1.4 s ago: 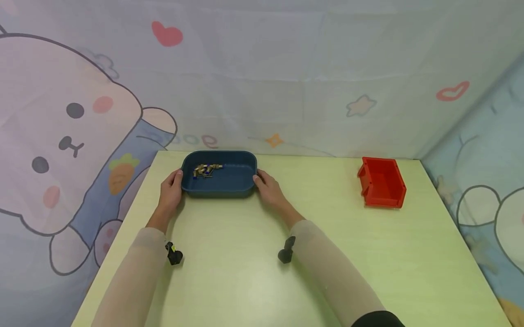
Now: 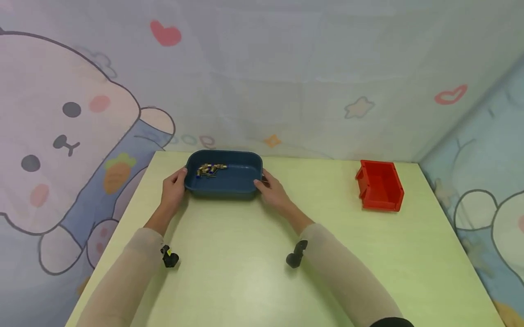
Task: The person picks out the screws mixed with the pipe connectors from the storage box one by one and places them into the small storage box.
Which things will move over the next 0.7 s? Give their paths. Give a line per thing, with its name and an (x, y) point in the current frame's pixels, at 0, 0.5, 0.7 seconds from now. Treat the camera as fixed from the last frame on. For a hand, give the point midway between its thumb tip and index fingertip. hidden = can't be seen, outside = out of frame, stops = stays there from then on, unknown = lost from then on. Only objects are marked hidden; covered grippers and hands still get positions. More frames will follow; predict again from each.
dark blue storage box: (224, 174) (244, 172) (250, 171)
left hand: (189, 168) (207, 167) (212, 166)
right hand: (257, 173) (276, 172) (282, 171)

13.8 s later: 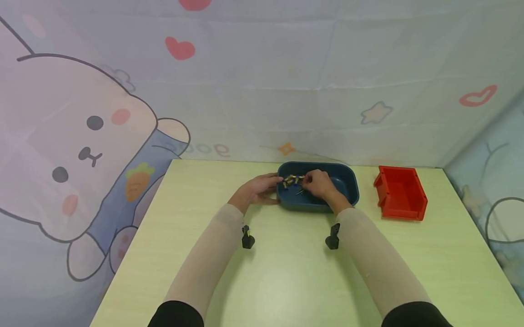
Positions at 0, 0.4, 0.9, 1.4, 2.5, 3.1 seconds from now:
right hand: (299, 183) (300, 184) (302, 183) (308, 181) (315, 178) (319, 179)

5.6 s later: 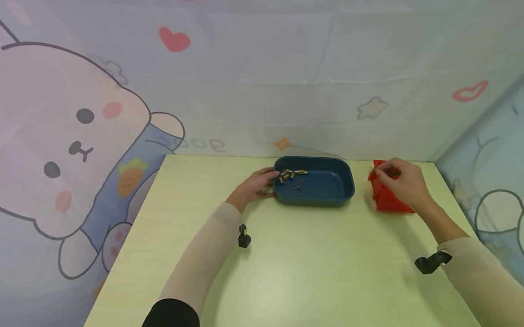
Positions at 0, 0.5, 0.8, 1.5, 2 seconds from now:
small thin metal screw: (372, 168) (381, 168) (385, 169) (393, 172) (389, 176)
right hand: (368, 172) (377, 171) (381, 172) (387, 175) (385, 178)

